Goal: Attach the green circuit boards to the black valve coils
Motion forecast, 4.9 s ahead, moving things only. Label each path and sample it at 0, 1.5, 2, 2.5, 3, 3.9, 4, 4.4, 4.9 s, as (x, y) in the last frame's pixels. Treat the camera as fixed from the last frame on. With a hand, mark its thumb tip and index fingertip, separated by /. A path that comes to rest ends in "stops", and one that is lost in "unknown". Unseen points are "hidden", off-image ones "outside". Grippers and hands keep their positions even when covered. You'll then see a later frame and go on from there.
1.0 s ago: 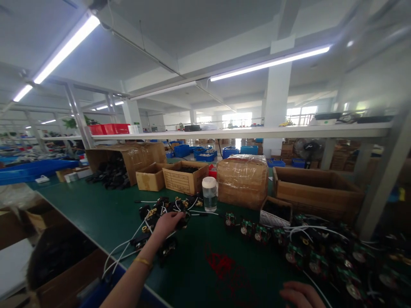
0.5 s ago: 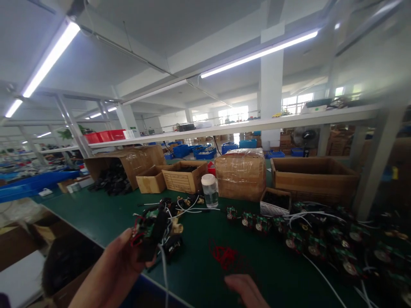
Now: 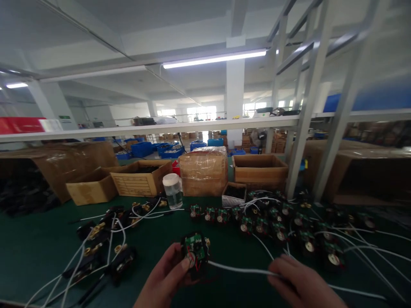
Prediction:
black valve coil with green circuit board and white cable: (195, 252) (246, 270) (241, 268) (244, 264) stops
left hand: (190, 258)/(191, 247) (247, 288)/(243, 255) (234, 281)/(228, 254) (200, 252)/(203, 254) (209, 262)/(214, 263) (204, 262)/(204, 270) (201, 259)/(200, 269) (199, 252)/(198, 261) (187, 241)/(185, 250)
right hand: (273, 269)/(274, 279) (252, 262)/(238, 255) (256, 260)/(243, 251) (260, 258)/(248, 248) (262, 259)/(251, 251) (263, 261)/(251, 253) (261, 262)/(248, 253) (213, 278)/(202, 258) (217, 270)/(205, 258)

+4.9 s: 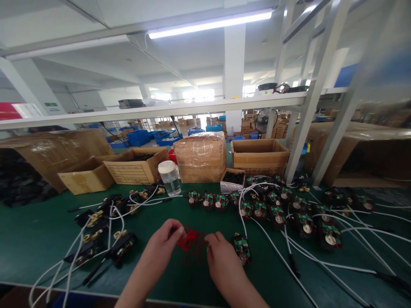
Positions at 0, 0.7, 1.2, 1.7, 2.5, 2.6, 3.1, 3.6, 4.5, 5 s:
thin red wire: (186, 234) (231, 254) (247, 255) (246, 252) (244, 256) (244, 254) (240, 243) (240, 239) hidden hidden
left hand: (183, 227)/(181, 235) (232, 254)/(227, 261) (245, 256)/(244, 261) (239, 255)/(240, 257) (238, 261)/(238, 264) (237, 257)/(238, 260) (233, 243)/(234, 245) (232, 241)/(234, 241) (233, 237)/(236, 240) (234, 236)/(236, 238)
right hand: (214, 251)/(203, 240) (235, 256)/(232, 257) (254, 258)/(252, 259) (256, 258)/(251, 255) (253, 255)/(253, 260) (252, 252)/(251, 257) (249, 244)/(247, 249) (249, 239)/(246, 243) stops

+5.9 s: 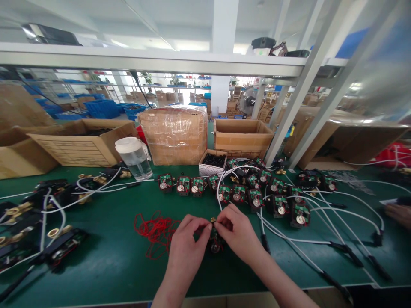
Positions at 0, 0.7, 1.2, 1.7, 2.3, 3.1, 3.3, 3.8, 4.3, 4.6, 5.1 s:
left hand: (208, 225)/(210, 229) (208, 226)/(209, 227) (207, 226)/(209, 231) (207, 226)/(209, 231) (207, 224)/(209, 227) (203, 234)/(208, 223) (202, 237)/(207, 223) (203, 232)/(208, 224) (206, 225)/(209, 227) stops
right hand: (219, 225)/(219, 227) (217, 225)/(218, 226) (216, 223)/(220, 227) (216, 222)/(220, 224) (220, 227)/(220, 223) (226, 239)/(218, 223) (226, 242)/(218, 223) (226, 229)/(219, 223) (216, 223)/(214, 225) (221, 222)/(221, 225) (223, 223)/(220, 225)

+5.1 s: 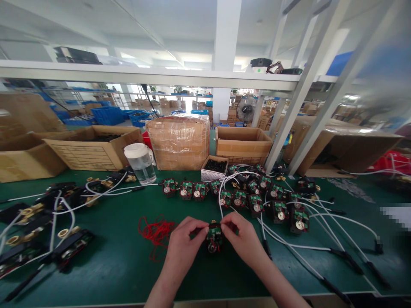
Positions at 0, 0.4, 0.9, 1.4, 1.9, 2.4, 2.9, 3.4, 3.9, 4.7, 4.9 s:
right hand: (224, 226)/(221, 229) (219, 228)/(217, 227) (219, 225)/(218, 229) (219, 230)/(217, 227) (216, 229)/(216, 227) (217, 228)/(219, 227) (217, 229)/(218, 226) (215, 230)/(216, 227) (224, 218)/(221, 221) (220, 224)/(219, 226) (224, 229)/(221, 225)

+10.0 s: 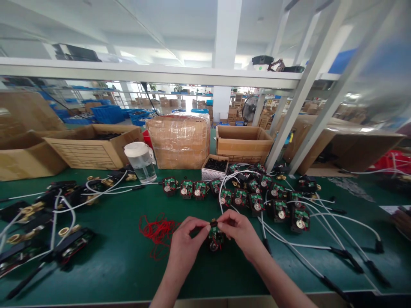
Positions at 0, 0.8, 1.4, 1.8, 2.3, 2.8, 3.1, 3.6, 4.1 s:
left hand: (208, 226)/(210, 228) (210, 226)/(209, 228) (202, 229)/(206, 226) (207, 235)/(204, 227) (208, 233)/(206, 228) (208, 232)/(205, 227) (208, 233)/(205, 227) (208, 240)/(205, 227) (210, 248)/(206, 228)
right hand: (217, 225)/(219, 225) (223, 229)/(218, 223) (211, 226)/(215, 228) (211, 227)/(215, 228) (210, 227)/(214, 228) (219, 224)/(215, 224) (223, 227)/(216, 222) (229, 239)/(216, 223) (230, 246)/(216, 223)

